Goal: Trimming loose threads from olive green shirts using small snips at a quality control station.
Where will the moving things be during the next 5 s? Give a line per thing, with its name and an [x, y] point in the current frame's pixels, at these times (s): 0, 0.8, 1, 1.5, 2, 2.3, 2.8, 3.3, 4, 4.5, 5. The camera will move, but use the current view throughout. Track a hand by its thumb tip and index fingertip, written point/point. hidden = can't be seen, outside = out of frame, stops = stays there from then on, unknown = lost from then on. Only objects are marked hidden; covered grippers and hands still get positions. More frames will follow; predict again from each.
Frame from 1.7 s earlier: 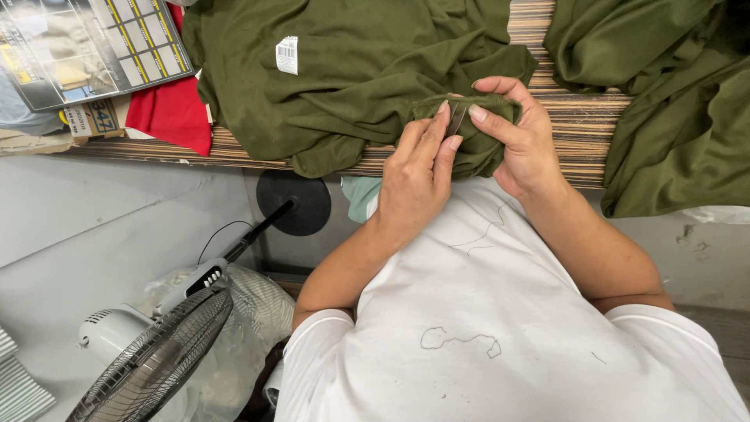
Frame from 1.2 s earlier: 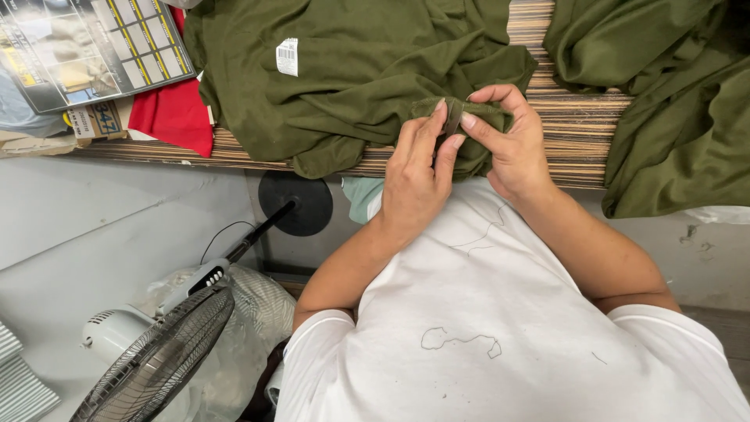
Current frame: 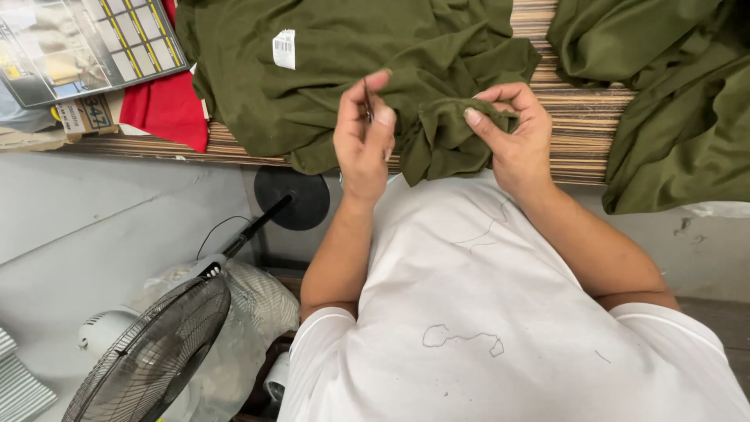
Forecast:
olive green shirt with white barcode tag: [373, 68] [371, 70] [373, 69] [378, 67] [362, 55] [358, 57] [362, 66] stops
small blue thread snips: [368, 105] [399, 131] [400, 148] [393, 145] [401, 170] [370, 136] [383, 118] [400, 114] [404, 126] [423, 130] [441, 131]
left hand: [391, 114]/[386, 82] [415, 114]/[418, 124] [433, 136]/[435, 149] [413, 129]/[421, 146] [413, 139]/[412, 160] [421, 135]/[401, 105] [415, 111]/[409, 105] [438, 126]/[428, 112] [444, 134]/[432, 120] [451, 133]/[450, 121] [436, 132]/[458, 131]
right hand: [468, 113]/[483, 104] [456, 125]/[460, 110] [439, 157]/[450, 119] [433, 162]/[438, 143] [440, 141]/[433, 128] [458, 122]/[456, 102] [497, 41]/[503, 36] [487, 100]/[496, 65] [491, 101]/[504, 119] [474, 73]/[431, 83] [432, 48]/[417, 51]

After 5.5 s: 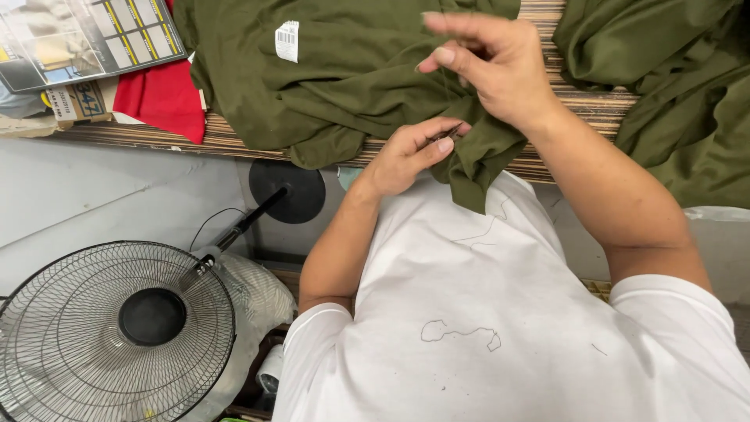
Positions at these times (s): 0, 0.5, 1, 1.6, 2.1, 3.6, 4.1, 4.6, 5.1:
olive green shirt with white barcode tag: [368, 68] [368, 69] [369, 69] [371, 63] [382, 59] [401, 46] stops
small blue thread snips: [443, 135] [448, 139] [461, 144] [459, 144] [346, 108] hidden outside stops
left hand: [449, 143]/[466, 129] [446, 143]/[465, 136] [457, 153]/[473, 139] [455, 150]/[469, 143] [377, 100]/[366, 93] outside outside outside outside
right hand: [434, 52]/[427, 25] [460, 27]/[452, 5] [442, 27]/[430, 14] [447, 30]/[440, 5] [621, 15]/[617, 5] [558, 174]/[572, 171] [433, 160]/[459, 149] [398, 79]/[395, 43] [209, 74]/[185, 63]

